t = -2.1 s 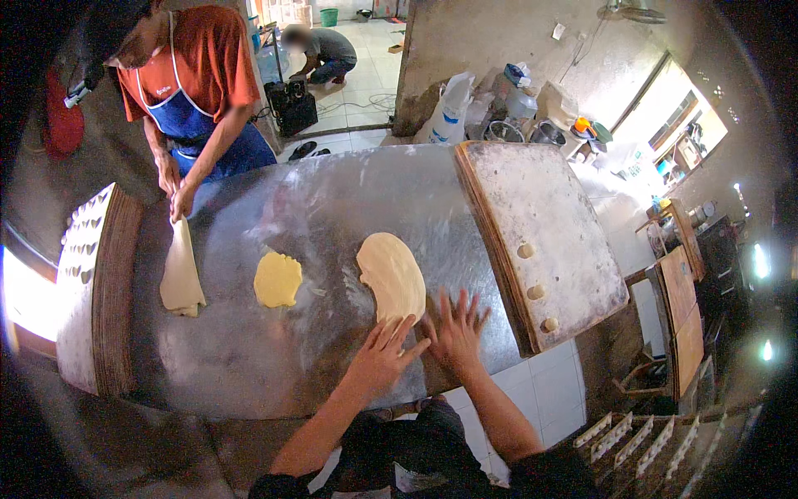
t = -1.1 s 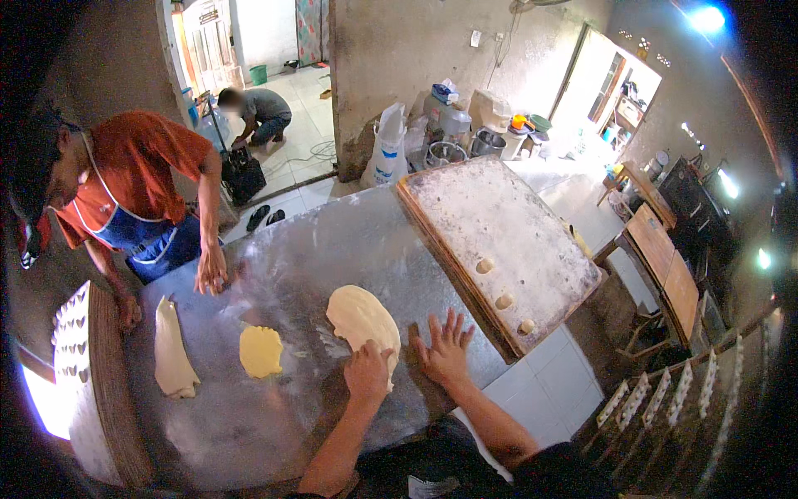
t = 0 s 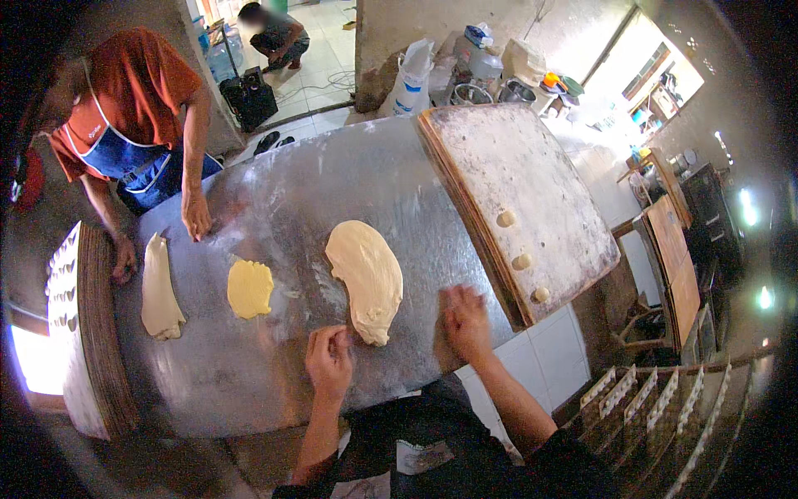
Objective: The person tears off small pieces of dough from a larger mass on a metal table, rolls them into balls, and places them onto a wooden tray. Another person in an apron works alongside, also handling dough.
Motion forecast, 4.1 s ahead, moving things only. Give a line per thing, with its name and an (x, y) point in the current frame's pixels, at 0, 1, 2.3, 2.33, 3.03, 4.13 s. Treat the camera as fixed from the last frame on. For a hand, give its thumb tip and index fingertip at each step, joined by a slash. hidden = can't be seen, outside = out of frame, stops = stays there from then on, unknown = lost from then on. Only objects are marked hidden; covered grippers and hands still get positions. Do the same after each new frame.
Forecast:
small dough ball: hidden (508, 178) (487, 191) stops
left hand: (343, 329)/(342, 325) (374, 339)/(356, 328) (370, 370)/(377, 356) (360, 375)/(366, 362) (337, 361)/(342, 352) (385, 334)/(360, 324)
right hand: (443, 304)/(452, 278) (525, 172)/(528, 160) (424, 295)/(432, 273) (428, 300)/(436, 279) (444, 275)/(458, 251) (488, 159)/(491, 150)

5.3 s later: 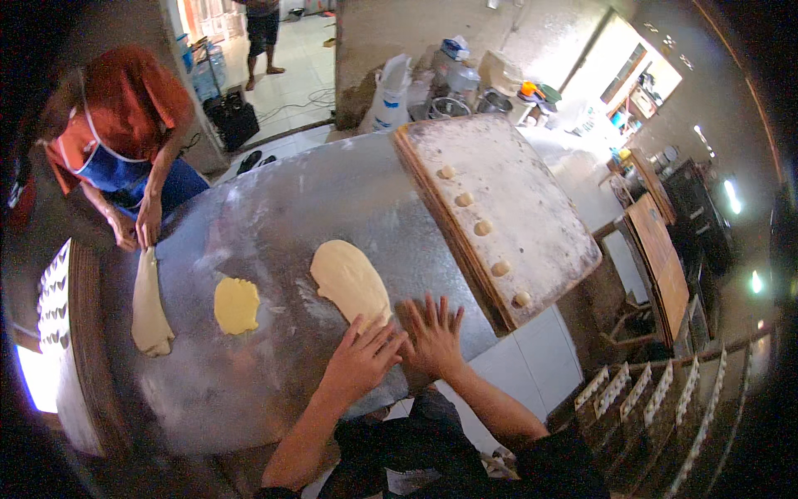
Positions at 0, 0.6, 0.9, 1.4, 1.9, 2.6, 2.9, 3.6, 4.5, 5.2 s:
small dough ball: hidden hidden hidden hidden hidden (422, 245) (424, 212) (427, 152) stops
left hand: (398, 354)/(398, 336) (332, 386)/(337, 375) (322, 376)/(329, 368) (339, 364)/(345, 359) (347, 369)/(354, 361) (377, 347)/(351, 341) (367, 351)/(348, 341) (427, 359)/(423, 351) (431, 332)/(422, 338) (374, 329)/(372, 325)
right hand: (406, 334)/(416, 307) (429, 338)/(430, 315) (427, 329)/(435, 310) (403, 315)/(406, 294) (408, 292)/(411, 269) (424, 230)/(429, 231) (448, 149)/(460, 133) (419, 371)/(415, 379) (429, 322)/(425, 332) (422, 303)/(432, 275)

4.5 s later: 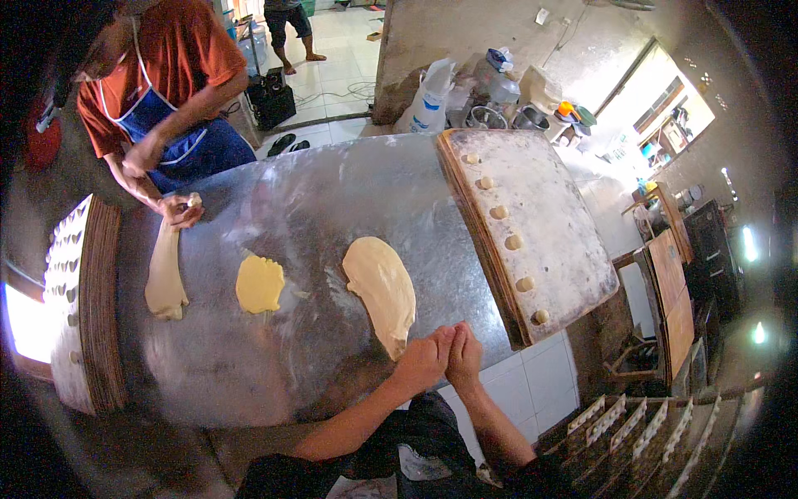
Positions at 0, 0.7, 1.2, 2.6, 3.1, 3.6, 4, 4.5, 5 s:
left hand: (454, 337)/(443, 341) (398, 326)/(396, 322) (344, 351)/(350, 359) (388, 347)/(375, 345) (426, 396)/(416, 367) (414, 349)/(406, 350) (388, 365)/(395, 354) (382, 362)/(386, 354) (358, 366)/(363, 359)
right hand: (453, 326)/(447, 336) (447, 307)/(461, 281) (433, 328)/(438, 306) (476, 117)/(484, 105) (397, 337)/(379, 351) (437, 407)/(443, 412) (404, 331)/(417, 305) (452, 304)/(471, 286) (431, 325)/(446, 301)

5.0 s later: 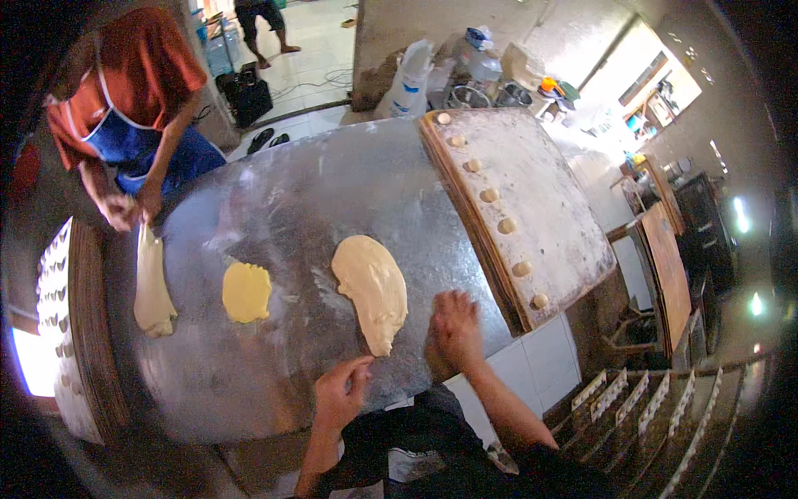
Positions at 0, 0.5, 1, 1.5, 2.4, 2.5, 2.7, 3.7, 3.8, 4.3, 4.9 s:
small dough ball: hidden hidden (441, 304) (561, 287) stops
left hand: (359, 367)/(363, 359) (354, 365)/(357, 357) (387, 348)/(356, 336) (371, 351)/(351, 338) (417, 343)/(408, 340) (414, 352)/(410, 340) (419, 358)/(415, 345) (389, 323)/(380, 318) (394, 331)/(383, 322) (361, 340)/(358, 329) (412, 325)/(416, 305)
right hand: (431, 317)/(445, 291) (420, 307)/(421, 283) (441, 305)/(448, 295) (537, 378)/(539, 371) (451, 383)/(456, 379) (439, 324)/(451, 307) (408, 323)/(416, 296) (425, 355)/(426, 330) (447, 306)/(457, 279) (421, 328)/(423, 311) (426, 335)/(416, 345)

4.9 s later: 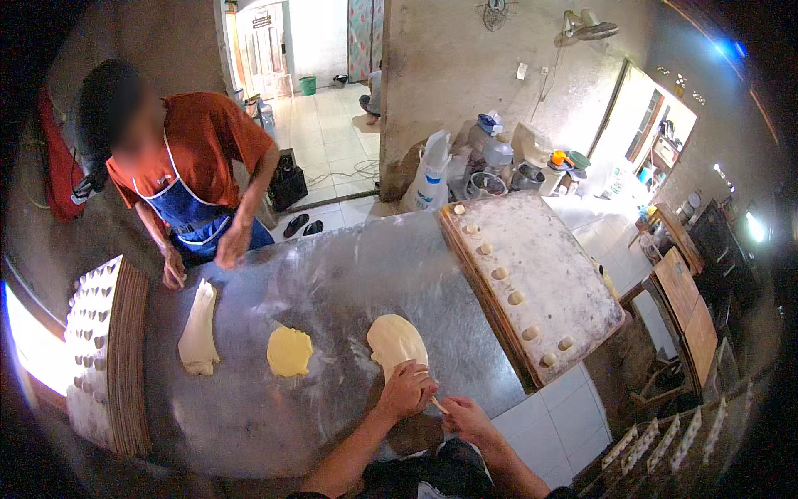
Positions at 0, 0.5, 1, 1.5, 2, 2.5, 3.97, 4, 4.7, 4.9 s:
small dough ball: hidden hidden hidden hidden hidden hidden (593, 307) (616, 308) (558, 317) (558, 317)
left hand: (433, 387)/(437, 371) (439, 396)/(436, 387) (423, 385)/(424, 373) (457, 400)/(454, 391) (420, 358)/(412, 358) (411, 370)/(405, 366) (400, 405)/(376, 393) (398, 403)/(377, 391) (469, 423)/(467, 397) (451, 414)/(446, 414)
right hand: (446, 397)/(437, 407) (442, 406)/(436, 407) (449, 387)/(452, 364) (487, 398)/(490, 399) (461, 409)/(469, 406) (455, 358)/(466, 339) (540, 316)/(546, 298) (558, 312)/(565, 292) (436, 412)/(421, 423) (456, 424)/(453, 439)

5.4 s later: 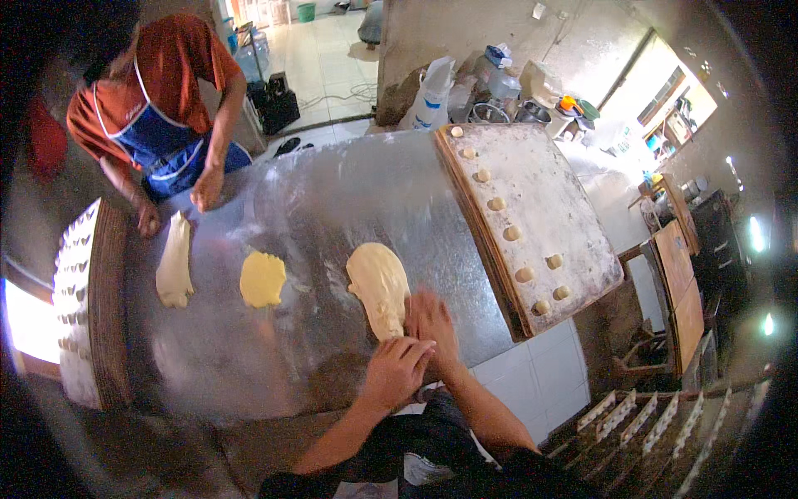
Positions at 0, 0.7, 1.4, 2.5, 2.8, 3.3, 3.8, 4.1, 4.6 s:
small dough ball: hidden hidden hidden (452, 298) (608, 286) (586, 288) stops
left hand: (428, 357)/(430, 343) (399, 292)/(386, 291) (351, 332)/(354, 331) (397, 343)/(371, 331) (378, 335)/(363, 321) (429, 395)/(420, 367) (414, 339)/(404, 338) (389, 357)/(387, 343) (432, 311)/(430, 314)
right hand: (411, 320)/(416, 295) (458, 359)/(467, 351) (451, 312)/(470, 286) (449, 304)/(457, 297) (604, 278)/(623, 262) (384, 328)/(372, 339) (438, 376)/(446, 380) (414, 311)/(413, 287) (435, 303)/(431, 315)

